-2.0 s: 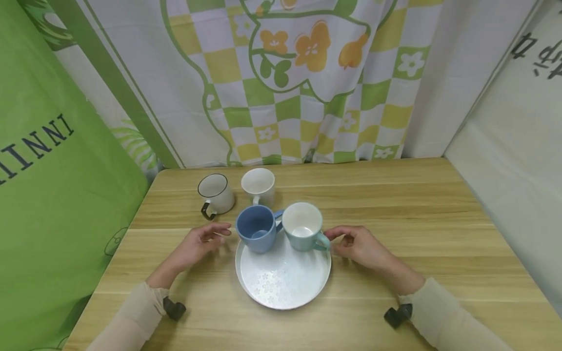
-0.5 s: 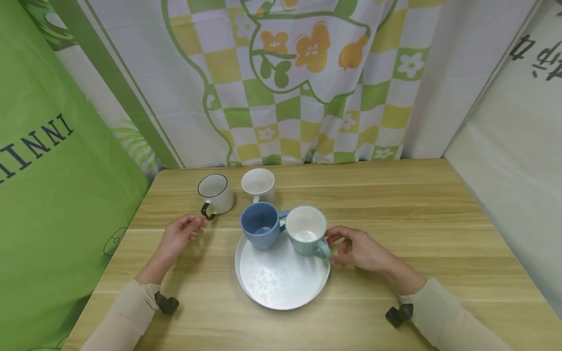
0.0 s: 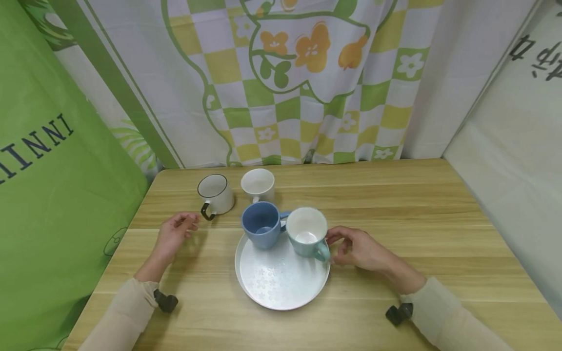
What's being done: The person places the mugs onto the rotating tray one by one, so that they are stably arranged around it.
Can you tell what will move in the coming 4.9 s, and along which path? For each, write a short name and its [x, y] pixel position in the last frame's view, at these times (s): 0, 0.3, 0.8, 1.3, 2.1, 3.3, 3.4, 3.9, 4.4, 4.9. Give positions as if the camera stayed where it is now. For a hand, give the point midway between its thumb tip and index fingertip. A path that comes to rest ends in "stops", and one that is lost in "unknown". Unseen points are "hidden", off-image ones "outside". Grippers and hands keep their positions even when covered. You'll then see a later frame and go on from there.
blue mug: [262, 224] [265, 223] [267, 222] [270, 221] [275, 219] stops
teal mug with white interior: [307, 232] [309, 235] [310, 237] [311, 240] [312, 244] stops
left hand: [201, 215] [201, 212] [203, 209] [205, 208] [208, 209] [212, 209] stops

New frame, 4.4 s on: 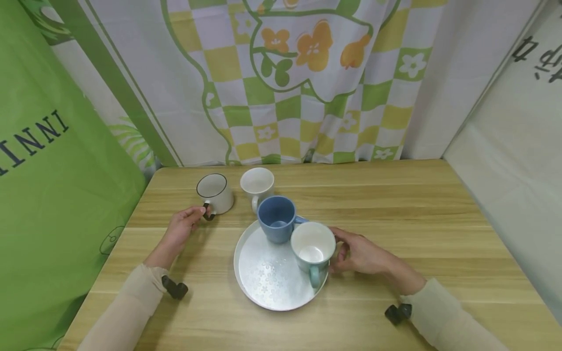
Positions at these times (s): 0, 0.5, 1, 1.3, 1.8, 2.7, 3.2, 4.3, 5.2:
white mug with black rim and handle: [214, 194] [214, 195] [214, 196] [215, 196] [219, 198] [225, 203] [231, 204] [241, 215] [256, 222]
blue mug: [277, 218] [278, 218] [280, 218] [281, 218] [285, 218] [295, 220] [298, 221] [303, 225] [304, 226]
teal mug with white interior: [313, 247] [313, 248] [313, 250] [313, 251] [312, 255] [308, 265] [306, 267] [300, 273] [298, 274]
left hand: [213, 209] [213, 209] [209, 212] [209, 215] [210, 216] [213, 221] [217, 223] [220, 234] [236, 240]

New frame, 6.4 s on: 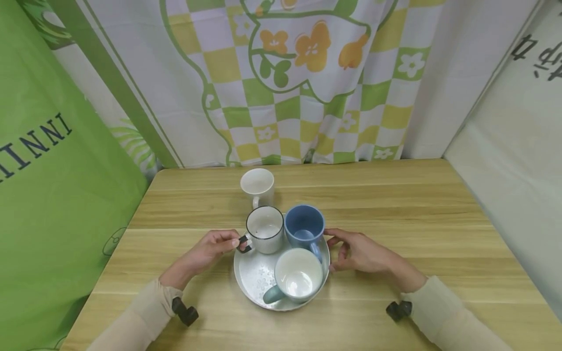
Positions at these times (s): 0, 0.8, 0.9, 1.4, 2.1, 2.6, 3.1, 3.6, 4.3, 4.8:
white mug with black rim and handle: [265, 229] [267, 230] [267, 230] [268, 229] [270, 228] [273, 227] [274, 227] [278, 227] stops
blue mug: [304, 226] [305, 228] [305, 229] [307, 231] [309, 233] [310, 234] [310, 236] [312, 241] [313, 245] [313, 248]
teal mug with white interior: [298, 274] [296, 276] [295, 276] [293, 278] [288, 278] [287, 278] [285, 279] [281, 280] [275, 280] [273, 279]
left hand: [246, 244] [248, 242] [248, 240] [240, 220] [243, 213] [248, 210] [253, 207] [257, 206] [259, 205] [262, 204]

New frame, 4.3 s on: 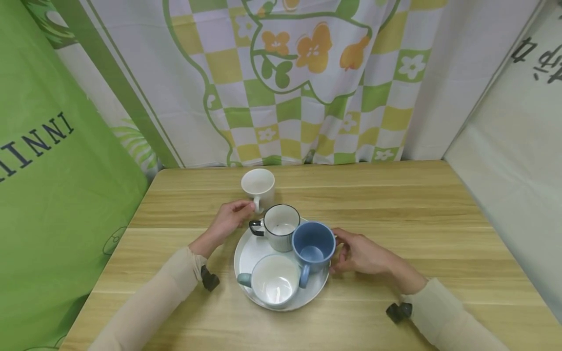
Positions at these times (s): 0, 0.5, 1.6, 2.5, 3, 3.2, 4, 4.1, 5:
white mug with black rim and handle: [281, 226] [283, 227] [284, 227] [286, 226] [286, 227] [288, 226] stops
plain white mug: [258, 187] [258, 188] [257, 189] [247, 190] [244, 191] [242, 191] [236, 198] [235, 199] [233, 209]
blue mug: [313, 246] [313, 248] [313, 250] [313, 252] [313, 253] [313, 254] [312, 256] stops
teal mug with white interior: [275, 280] [273, 279] [271, 280] [269, 278] [267, 279] [265, 278] [263, 278] [263, 278] [259, 275]
left hand: [260, 205] [262, 204] [259, 205] [247, 207] [241, 210] [239, 211] [229, 221] [228, 222] [220, 233]

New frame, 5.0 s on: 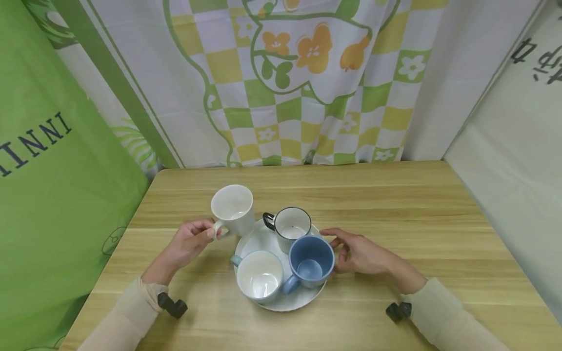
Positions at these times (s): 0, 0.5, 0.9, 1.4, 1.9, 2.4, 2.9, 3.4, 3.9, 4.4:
plain white mug: [234, 210] [238, 214] [244, 214] [250, 215] [256, 216] [259, 221] [259, 225] stops
left hand: [220, 233] [222, 236] [226, 236] [233, 235] [237, 235] [238, 242] stops

